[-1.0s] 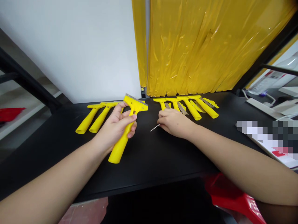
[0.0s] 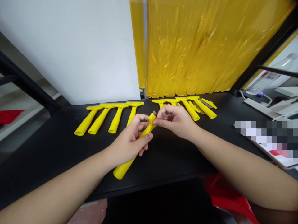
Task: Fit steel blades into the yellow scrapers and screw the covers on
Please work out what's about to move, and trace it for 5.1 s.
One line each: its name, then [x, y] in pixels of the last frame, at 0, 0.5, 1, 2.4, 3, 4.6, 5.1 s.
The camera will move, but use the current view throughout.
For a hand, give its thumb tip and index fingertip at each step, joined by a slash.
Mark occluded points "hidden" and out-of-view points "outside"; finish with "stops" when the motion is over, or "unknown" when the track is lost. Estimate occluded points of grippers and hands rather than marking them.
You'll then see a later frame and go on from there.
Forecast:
yellow scraper: [139, 142] [138, 145] [139, 148] [131, 135] [130, 134] [131, 125] [131, 125]
small screwdriver: [165, 115] [163, 108] [167, 114] [158, 115] [156, 115] [160, 118] [160, 118]
left hand: [155, 134]/[150, 122] [154, 132]/[151, 126] [155, 137]/[155, 133] [143, 125]/[133, 116] [142, 125]/[134, 115] [143, 129]/[133, 122] [139, 130]/[138, 124]
right hand: [151, 124]/[160, 122] [164, 119]/[165, 111] [171, 111]/[174, 102] [165, 113]/[168, 122] [162, 118]/[164, 119] [163, 115]/[170, 126] [163, 121]/[168, 127]

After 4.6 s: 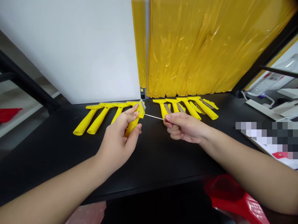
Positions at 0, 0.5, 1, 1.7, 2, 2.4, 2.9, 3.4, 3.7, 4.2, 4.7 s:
yellow scraper: [131, 126] [128, 126] [131, 126] [125, 122] [130, 117] [140, 112] [152, 114] [152, 111] stops
small screwdriver: [161, 119] [161, 119] [161, 119] [182, 92] [176, 96] [177, 96] [176, 100] [171, 108] [165, 114] [164, 116] [173, 115]
left hand: [143, 130]/[133, 122] [139, 131]/[139, 124] [138, 129]/[135, 125] [131, 108]/[122, 103] [135, 111]/[131, 104] [144, 112]/[144, 104] [153, 108]/[149, 106] [152, 129]/[152, 120] [150, 130]/[156, 122] [150, 131]/[156, 124] [151, 124]/[154, 120]
right hand: [164, 116]/[172, 127] [164, 122]/[169, 128] [165, 119]/[173, 131] [182, 95]/[183, 105] [178, 98]/[181, 107] [179, 99]/[181, 108] [178, 101]/[181, 110] [173, 112]/[172, 114] [162, 120]/[166, 115] [164, 119]/[165, 113] [167, 118]/[173, 117]

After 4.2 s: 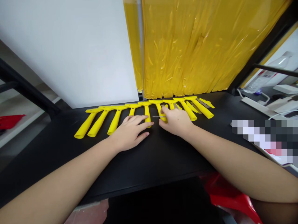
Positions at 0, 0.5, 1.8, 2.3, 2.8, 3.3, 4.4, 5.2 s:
small screwdriver: [161, 117] [168, 117] [166, 136] stops
yellow scraper: [160, 111] [155, 108] [133, 127] [133, 130] [131, 132] [134, 133] [133, 144] [132, 146]
steel blade: [165, 110] [165, 110] [164, 113] [160, 115] [157, 113] [162, 112] [159, 120] [160, 124]
left hand: [148, 132]/[154, 125] [148, 126]/[151, 122] [138, 117]/[140, 115] [139, 118]/[141, 116] [140, 120]/[141, 113] [141, 121]/[146, 118] [149, 133]/[152, 123] [148, 134]/[153, 125]
right hand: [161, 120]/[162, 114] [163, 119]/[168, 118] [165, 110]/[167, 112] [163, 116]/[163, 117] [162, 116]/[162, 115] [160, 116]/[165, 114] [160, 123]/[160, 121] [160, 125]/[161, 119]

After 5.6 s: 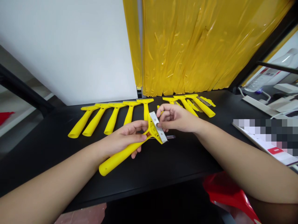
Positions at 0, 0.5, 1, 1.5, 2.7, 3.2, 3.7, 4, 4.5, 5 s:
steel blade: [158, 127] [159, 127] [159, 128] [160, 130] [158, 130] [159, 132] [159, 133] [158, 133] [161, 133] [162, 133]
yellow plastic blade cover: [158, 108] [158, 108] [158, 108] [158, 108] [160, 112] [164, 104] [168, 117] [163, 128] [159, 134] [158, 134]
left hand: [149, 136]/[153, 127] [150, 137]/[153, 128] [149, 136]/[153, 126] [150, 138]/[153, 119] [151, 137]/[155, 125] [151, 139]/[154, 126] [152, 140]/[157, 129] [152, 139]/[156, 128] [152, 139]/[152, 130] [152, 138]/[149, 128]
right hand: [158, 127]/[159, 118] [154, 131]/[156, 126] [154, 132]/[157, 126] [153, 131]/[158, 128] [166, 115]/[166, 115] [171, 106]/[168, 102] [165, 114]/[166, 105] [159, 124]/[163, 118] [155, 129]/[159, 122] [155, 133]/[158, 121]

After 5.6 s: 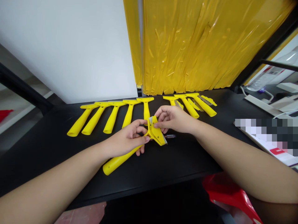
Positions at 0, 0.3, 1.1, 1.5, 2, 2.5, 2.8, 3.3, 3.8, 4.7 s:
yellow scraper: [132, 151] [132, 151] [133, 150] [133, 150] [133, 150] [131, 152] [131, 153] [129, 156] [132, 151] [148, 133]
steel blade: [162, 131] [162, 131] [162, 131] [162, 131] [163, 133] [163, 135] [163, 136] [161, 139] [162, 136] [164, 132]
yellow plastic blade cover: [158, 132] [158, 131] [159, 131] [159, 131] [158, 133] [157, 135] [157, 136] [156, 138] [157, 137] [159, 130]
left hand: [152, 137]/[150, 125] [152, 137]/[151, 125] [152, 137]/[151, 125] [153, 137]/[152, 125] [153, 137]/[152, 125] [155, 137]/[156, 134] [156, 139]/[154, 138] [157, 140]/[153, 142] [154, 142]/[151, 134] [145, 139]/[156, 132]
right hand: [152, 130]/[157, 119] [151, 129]/[157, 118] [152, 126]/[157, 118] [152, 128]/[156, 117] [152, 128]/[156, 116] [152, 131]/[153, 118] [151, 133]/[154, 121] [151, 128]/[152, 122] [152, 132]/[153, 123] [155, 121]/[160, 118]

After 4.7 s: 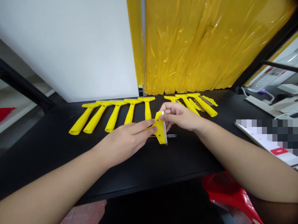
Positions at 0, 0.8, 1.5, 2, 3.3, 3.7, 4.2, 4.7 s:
steel blade: [165, 131] [161, 129] [162, 132] [162, 134] [165, 138] [164, 135] [163, 131] [162, 131]
yellow plastic blade cover: [160, 129] [157, 130] [158, 132] [158, 134] [160, 137] [160, 135] [159, 132] [158, 131]
small silver screw: hidden [159, 113] [158, 114] [160, 116] [158, 128] hidden hidden hidden
left hand: [147, 138]/[158, 131] [145, 137]/[155, 132] [145, 138]/[156, 136] [146, 139]/[156, 138] [147, 142]/[158, 140] [146, 140]/[157, 138] [145, 139]/[155, 136] [145, 138]/[155, 135]
right hand: [156, 119]/[161, 117] [165, 109]/[165, 112] [160, 115]/[159, 115] [162, 116]/[163, 119] [156, 127]/[156, 120] [165, 112]/[161, 112] [163, 118]/[162, 119] [163, 119]/[164, 121]

